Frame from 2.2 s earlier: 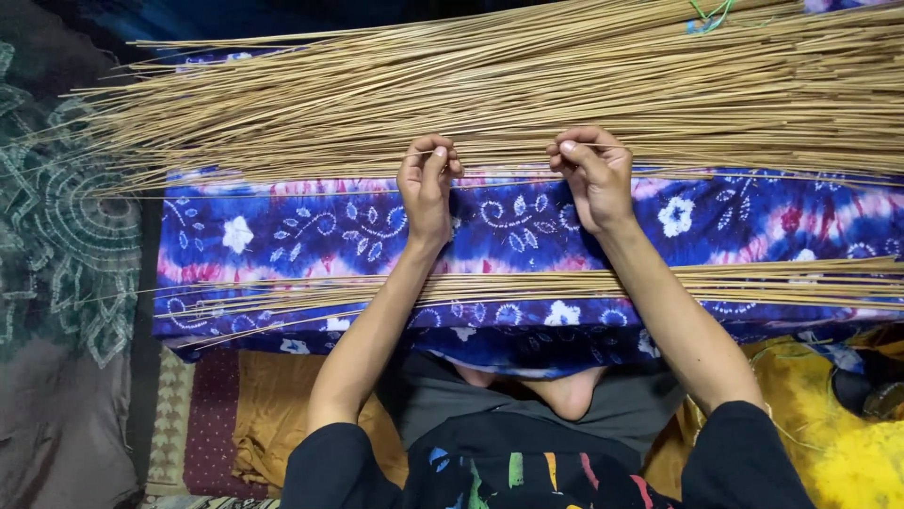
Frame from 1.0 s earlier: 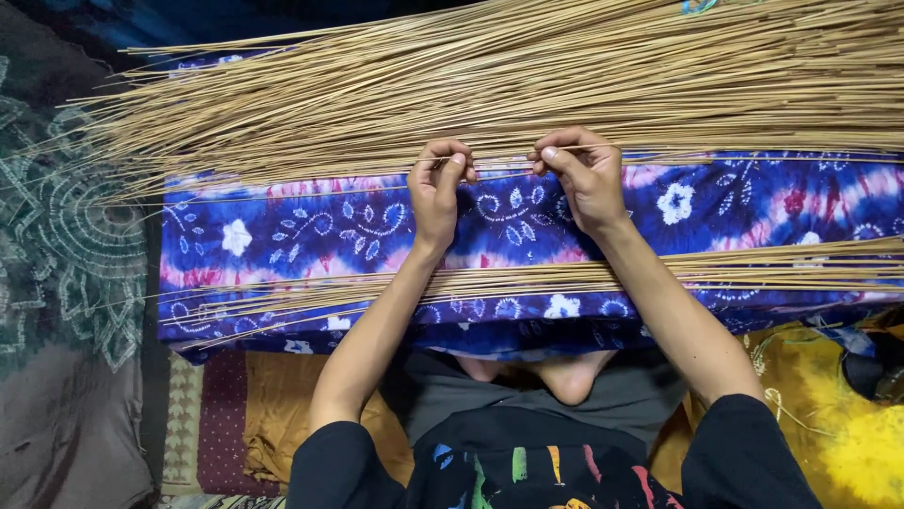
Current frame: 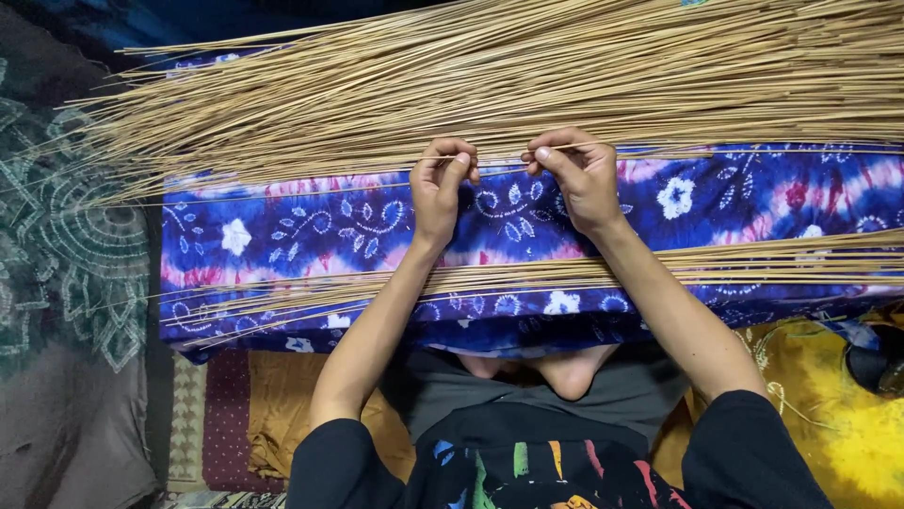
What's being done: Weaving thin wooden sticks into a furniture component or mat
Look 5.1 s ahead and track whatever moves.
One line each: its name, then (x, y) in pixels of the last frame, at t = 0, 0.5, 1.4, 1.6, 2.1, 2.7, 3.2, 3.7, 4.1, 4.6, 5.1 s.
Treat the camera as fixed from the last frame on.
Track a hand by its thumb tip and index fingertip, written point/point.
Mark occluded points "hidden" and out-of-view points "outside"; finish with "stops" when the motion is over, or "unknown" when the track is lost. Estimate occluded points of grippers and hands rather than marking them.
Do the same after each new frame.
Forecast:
left hand: (468, 153)/(474, 149) (431, 143)/(439, 139) (434, 144)/(440, 140) (438, 145)/(446, 139) (469, 153)/(473, 146) (456, 149)/(460, 145) (467, 154)/(471, 147) (485, 163)/(484, 156) (457, 146)/(472, 167) (450, 144)/(470, 153) (489, 162)/(487, 149)
right hand: (536, 149)/(534, 140) (581, 126)/(576, 119) (579, 129)/(574, 122) (570, 131)/(567, 123) (549, 139)/(548, 129) (556, 137)/(554, 129) (555, 138)/(548, 130) (527, 154)/(521, 146) (516, 165)/(511, 156) (548, 141)/(538, 135) (547, 144)/(538, 135)

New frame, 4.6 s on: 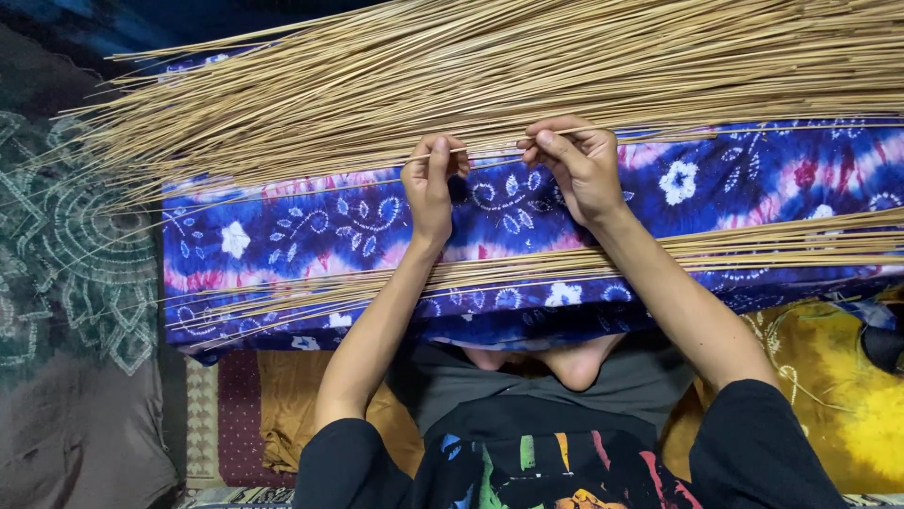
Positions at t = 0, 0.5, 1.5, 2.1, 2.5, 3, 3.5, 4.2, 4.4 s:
left hand: (442, 139)/(462, 147) (482, 155)/(480, 142) (431, 142)/(462, 145) (487, 158)/(476, 147) (482, 155)/(482, 151) (482, 158)/(485, 180) (456, 145)/(463, 141) (487, 159)/(486, 152) (492, 161)/(490, 162)
right hand: (542, 131)/(531, 125) (540, 134)/(532, 126) (534, 138)/(524, 130) (552, 129)/(541, 121) (542, 134)/(534, 125) (549, 130)/(540, 122) (565, 123)/(554, 117) (531, 145)/(523, 134) (531, 143)/(523, 132)

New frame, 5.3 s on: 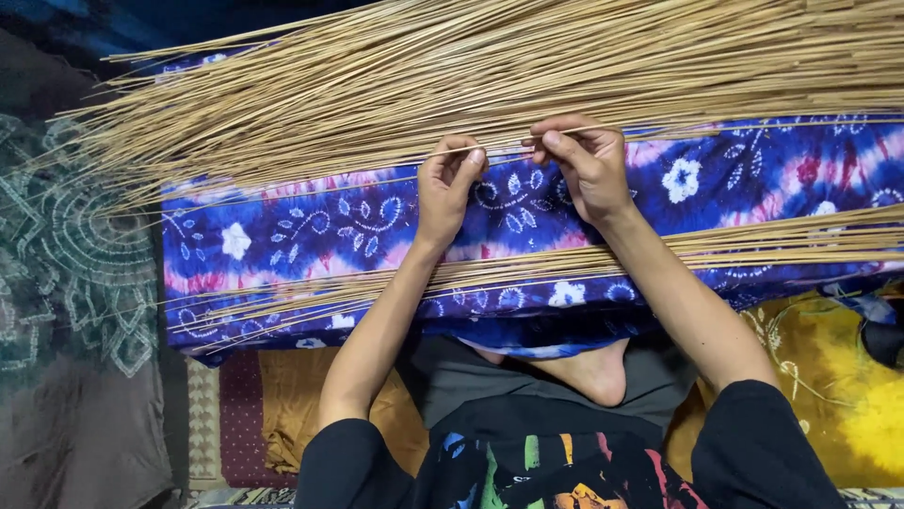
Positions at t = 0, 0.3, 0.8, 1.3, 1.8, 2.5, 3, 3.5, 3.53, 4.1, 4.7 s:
left hand: (481, 151)/(484, 150) (490, 158)/(489, 158) (526, 202)/(520, 203) (507, 169)/(493, 134) (448, 137)/(458, 132) (462, 145)/(471, 140) (474, 149)/(484, 141) (470, 152)/(473, 140) (469, 152)/(472, 140) (466, 150)/(475, 163) (465, 149)/(468, 136)
right hand: (547, 133)/(538, 124) (547, 131)/(536, 121) (552, 127)/(543, 117) (554, 125)/(543, 116) (608, 96)/(596, 112) (555, 131)/(553, 114) (548, 133)/(544, 123) (568, 125)/(569, 114) (568, 125)/(569, 114) (566, 125)/(569, 113) (553, 132)/(556, 122)

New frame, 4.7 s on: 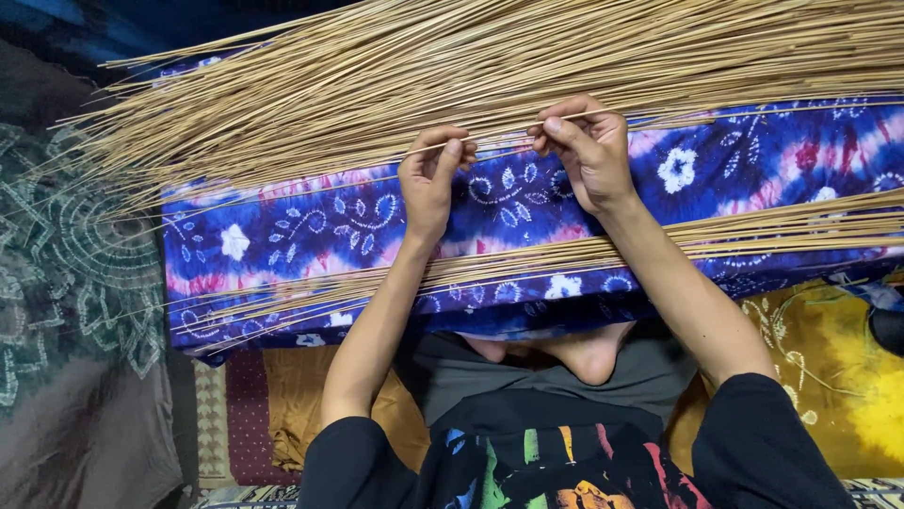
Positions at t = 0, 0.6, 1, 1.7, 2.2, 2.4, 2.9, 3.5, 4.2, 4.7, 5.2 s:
thin wooden stick: (346, 170) (347, 163) (342, 171) (342, 168) (338, 178) (338, 178) (331, 186) (344, 181) (345, 174) stops
left hand: (459, 145)/(462, 132) (445, 141)/(446, 131) (480, 150)/(481, 140) (508, 176)/(508, 169) (474, 143)/(486, 136) (471, 142)/(484, 135) (482, 147)/(493, 139) (467, 141)/(476, 132) (464, 148)/(469, 134) (461, 141)/(471, 138) (462, 142)/(472, 142)
right hand: (548, 126)/(550, 116) (572, 111)/(562, 105) (532, 131)/(521, 126) (539, 125)/(528, 117) (541, 118)/(523, 126) (533, 129)/(521, 128) (519, 152)/(519, 158) (556, 112)/(549, 113) (563, 117)/(560, 101) (547, 123)/(539, 113) (538, 131)/(532, 119)

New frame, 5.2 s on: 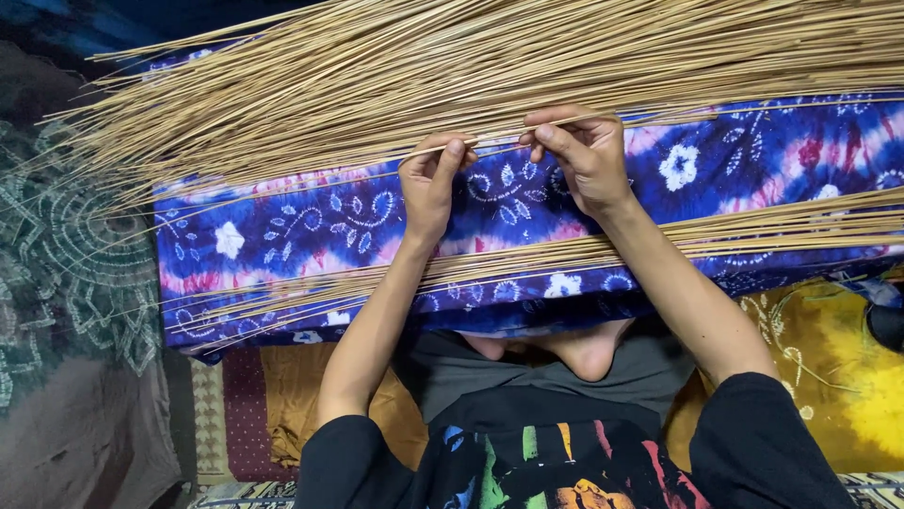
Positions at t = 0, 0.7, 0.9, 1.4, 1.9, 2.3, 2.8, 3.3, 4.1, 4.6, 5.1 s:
thin wooden stick: (342, 171) (349, 180) (344, 179) (344, 177) (332, 179) (337, 184) (329, 185) stops
left hand: (461, 140)/(471, 140) (468, 149)/(471, 139) (470, 152)/(477, 144) (466, 147)/(474, 143) (484, 152)/(487, 141) (471, 147)/(474, 136) (475, 150)/(479, 140) (478, 152)/(481, 140) (469, 148)/(474, 135) stops
right hand: (537, 129)/(532, 117) (566, 119)/(573, 106) (584, 107)/(594, 103) (598, 97)/(581, 108) (509, 155)/(510, 136) (557, 118)/(553, 108) (524, 142)/(520, 130) (526, 138)/(516, 128) (559, 120)/(546, 114) (564, 116)/(551, 111) (545, 129)/(538, 116)

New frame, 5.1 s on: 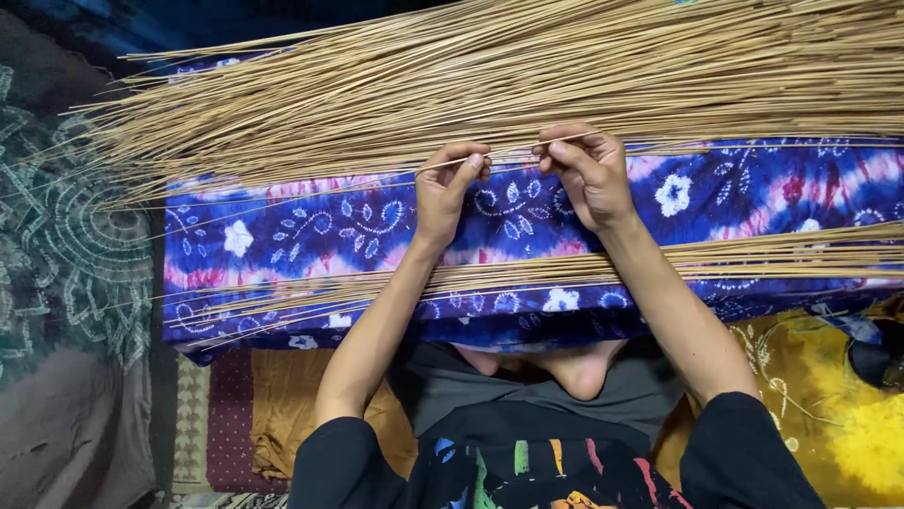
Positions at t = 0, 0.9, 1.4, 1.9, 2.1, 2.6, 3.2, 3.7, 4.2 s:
left hand: (482, 155)/(487, 145) (482, 158)/(487, 150) (482, 156)/(487, 146) (499, 166)/(498, 158) (495, 168)/(499, 168) (483, 158)/(491, 155) (483, 160)/(492, 155) (493, 166)/(500, 160) (491, 165)/(499, 159)
right hand: (554, 144)/(548, 132) (558, 145)/(558, 158) (554, 140)/(545, 130) (525, 159)/(517, 151) (529, 155)/(521, 149) (539, 151)/(538, 143) (542, 150)/(545, 153) (523, 158)/(521, 157) (523, 160)/(521, 157)

